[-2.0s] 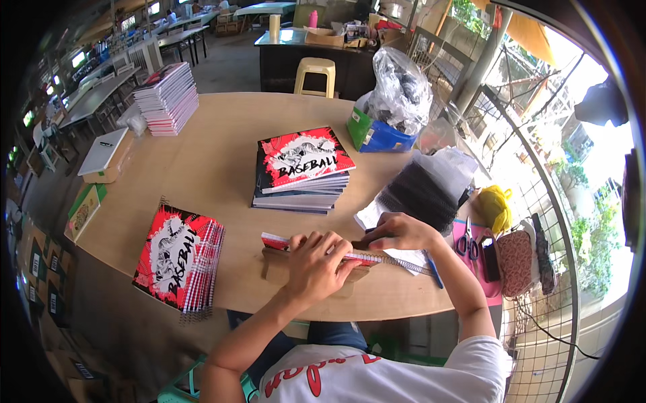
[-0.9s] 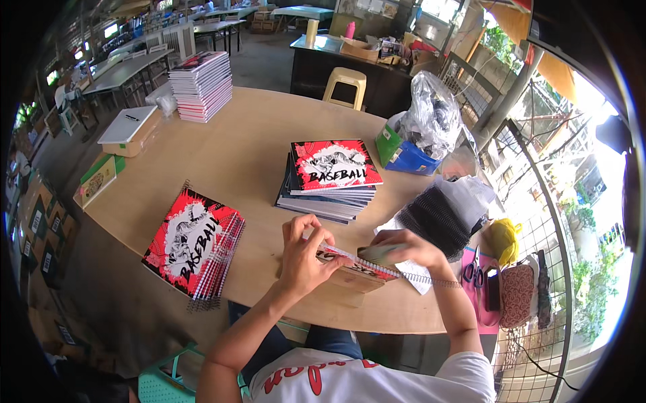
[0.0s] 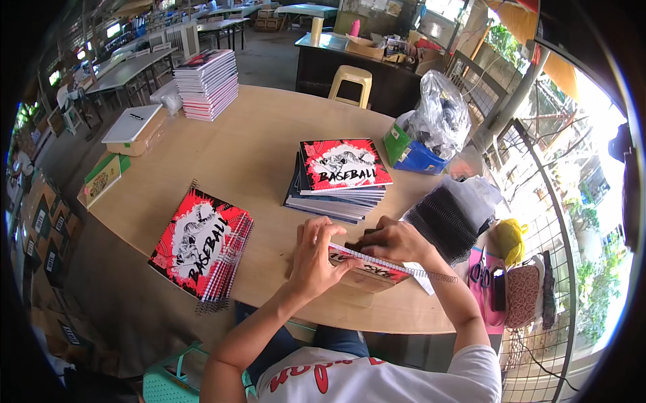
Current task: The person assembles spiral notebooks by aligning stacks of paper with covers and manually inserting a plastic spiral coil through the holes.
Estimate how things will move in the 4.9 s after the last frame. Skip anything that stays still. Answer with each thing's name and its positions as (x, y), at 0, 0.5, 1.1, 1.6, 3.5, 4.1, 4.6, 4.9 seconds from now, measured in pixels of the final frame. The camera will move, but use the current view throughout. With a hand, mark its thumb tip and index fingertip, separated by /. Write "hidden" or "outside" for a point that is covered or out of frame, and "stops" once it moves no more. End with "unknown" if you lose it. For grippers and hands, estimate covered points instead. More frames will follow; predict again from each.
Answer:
red baseball notebook: (358, 267) (361, 265) (363, 265) (366, 268) (367, 265) (225, 194) (196, 242) (196, 242)
dark rubber pad: (366, 243) (370, 240) (362, 233) (346, 238) stops
blue-handled pliers: hidden hidden hidden hidden (425, 220) (450, 286) (444, 286) (454, 294)
black spiral coil: (399, 267) (388, 266) (377, 264) (376, 265) (372, 257) (267, 232) (222, 257) (222, 257)
wooden slotted stand: (348, 278) (348, 278) (348, 278) (348, 278) (348, 278) (348, 278) (348, 278) (338, 268)
left hand: (363, 265)/(340, 230) (365, 265)/(342, 221) (332, 250)/(321, 239) (328, 252)/(314, 231) (335, 252)/(328, 238) (169, 170)/(172, 140) (169, 223)/(165, 206) (351, 165)/(366, 156)
right hand: (374, 251)/(365, 243) (378, 227)/(360, 227) (367, 234)/(355, 233) (350, 243)/(336, 235) (429, 226)/(432, 204) (448, 292)/(458, 282) (432, 282)/(448, 265) (371, 279)/(377, 251)

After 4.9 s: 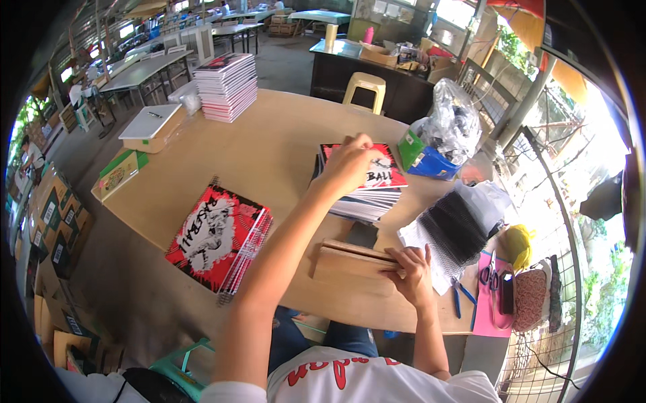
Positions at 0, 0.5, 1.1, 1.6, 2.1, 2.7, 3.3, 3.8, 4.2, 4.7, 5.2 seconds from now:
red baseball notebook: (367, 166) (366, 168) (370, 206) (362, 247) (358, 255) (358, 256) (356, 258) stops
black spiral coil: hidden hidden hidden hidden hidden (448, 244) (428, 274) (427, 277) (428, 277) (425, 284) (430, 283)
wooden slotted stand: (355, 262) (365, 271) stops
left hand: (367, 168)/(381, 159) (385, 179)/(403, 167) (321, 209)/(313, 180) (319, 253)/(312, 229) (396, 265)/(402, 259) (394, 267)/(405, 263) (404, 274)/(407, 272) (407, 274)/(407, 271) (407, 274)/(405, 270) (401, 280)/(402, 276) (413, 288)/(414, 278)
right hand: (384, 278)/(390, 250) (409, 293)/(423, 260) (409, 229)/(411, 223) (390, 260)/(391, 254) (425, 250)/(432, 246) (442, 245)/(441, 240) (422, 274)/(416, 266) (417, 281)/(417, 274) (415, 283)/(417, 273) (407, 287)/(412, 274) (376, 250)/(376, 228)

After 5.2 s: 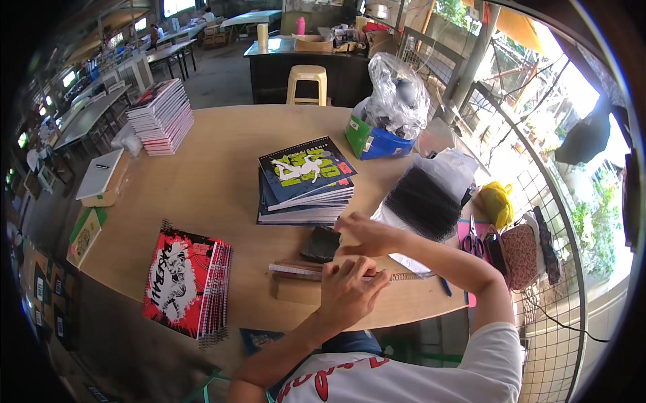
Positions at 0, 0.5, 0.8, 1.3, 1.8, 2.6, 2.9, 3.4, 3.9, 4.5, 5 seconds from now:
red baseball notebook: (323, 272) (322, 273) (323, 272) (324, 271) (325, 273) (336, 272) (333, 275) (339, 279) stops
dark rubber pad: (322, 244) (396, 250) (385, 247) (388, 260) (366, 248) (363, 249) (395, 260) (396, 240) (371, 260) (360, 251) (355, 258)
black spiral coil: (404, 276) (401, 272) (398, 271) (392, 277) (385, 271) (367, 262) (368, 276) (376, 274) (373, 276) (361, 271) (355, 273)
left hand: (387, 285)/(386, 275) (368, 280)/(363, 275) (366, 278)/(358, 270) (371, 280)/(361, 250) (365, 283)/(352, 248) (339, 270)/(312, 259) (339, 272)/(316, 263) (346, 272)/(324, 261) (341, 273)/(324, 264) (315, 266)/(307, 260) (304, 267)/(297, 260)
right hand: (341, 252)/(335, 229) (399, 255)/(376, 247) (390, 259)/(379, 245) (397, 264)/(374, 257) (372, 258)/(366, 243) (371, 249)/(367, 246) (390, 246)/(377, 248) (421, 228)/(389, 236) (381, 259)/(360, 256) (383, 240)/(353, 245) (370, 262)/(346, 255)

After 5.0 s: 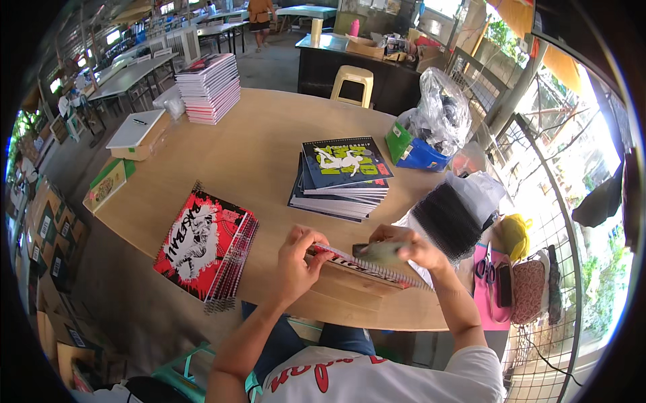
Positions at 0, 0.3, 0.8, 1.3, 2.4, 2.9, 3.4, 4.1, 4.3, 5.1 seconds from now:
red baseball notebook: (361, 268) (366, 266) (366, 263) (372, 266) (367, 264) (367, 266) (375, 272) (304, 221) (194, 229) (200, 237)
dark rubber pad: (381, 252) (372, 248) (355, 240) stops
blue-handled pliers: (464, 291) (464, 291) (464, 291) (464, 291) (360, 235) (421, 257) (447, 265) (446, 285) stops
black spiral coil: (376, 267) (376, 264) (375, 261) (377, 265) (373, 262) (373, 263) (383, 268) (377, 260) (227, 254) (224, 257)
left hand: (329, 252)/(324, 244) (331, 250)/(326, 243) (335, 251)/(325, 229) (337, 253)/(325, 231) (337, 249)/(318, 215) (339, 253)/(321, 217) (365, 275)/(362, 240) (236, 227)/(196, 186) (155, 211)/(152, 193) (84, 342)/(99, 366)
right hand: (395, 258)/(372, 249) (377, 257)/(371, 248) (360, 256)/(357, 241) (349, 254)/(343, 238) (368, 244)/(354, 222) (360, 237)/(352, 230) (440, 266)/(446, 257) (388, 153)/(399, 119) (242, 176)/(249, 165) (256, 202)/(265, 187)

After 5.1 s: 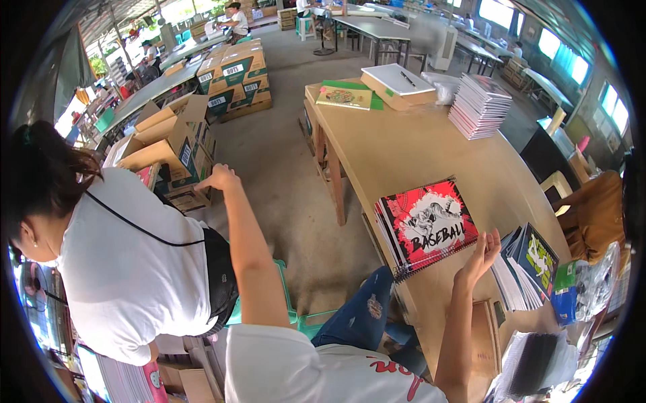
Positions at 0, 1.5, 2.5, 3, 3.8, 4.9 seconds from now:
navy and lime notebook: (538, 260) (538, 260) (493, 278) (493, 276) (497, 328) (496, 328)
left hand: (214, 164)/(201, 187) (536, 255)/(531, 234) (482, 253)/(483, 237) (484, 249)/(488, 233) (502, 353)/(512, 359) (507, 363)/(511, 361)
right hand: (484, 233)/(493, 229) (473, 350)/(497, 335) (519, 308)/(523, 313) (517, 306)/(519, 311) (518, 363)/(521, 365) (508, 380)/(517, 369)

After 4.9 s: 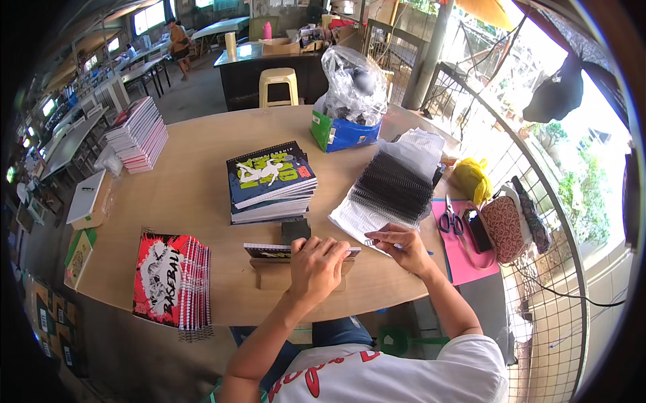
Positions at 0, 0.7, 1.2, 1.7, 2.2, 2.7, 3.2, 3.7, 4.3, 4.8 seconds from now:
navy and lime notebook: (300, 253) (301, 257) (301, 261) (300, 255) (299, 256) (299, 259) (300, 259) (299, 255) (302, 254) (318, 260)
dark rubber pad: (296, 231) (296, 231) (296, 231) (296, 231) (296, 231) (296, 235) (370, 227) (361, 240) (345, 242) (337, 232)
black spiral coil: (394, 242) (383, 245) (385, 256) (382, 255) (376, 258) (376, 261) (375, 259) (377, 259) (369, 261) (362, 257)
right hand: (377, 245)/(368, 233) (365, 250)/(364, 245) (368, 261)/(364, 253) (362, 261)/(362, 253) (355, 266)/(359, 258) (310, 251)/(288, 237) (381, 233)/(358, 233) (367, 253)/(349, 246) (354, 254)/(342, 244) (340, 243)/(336, 229)

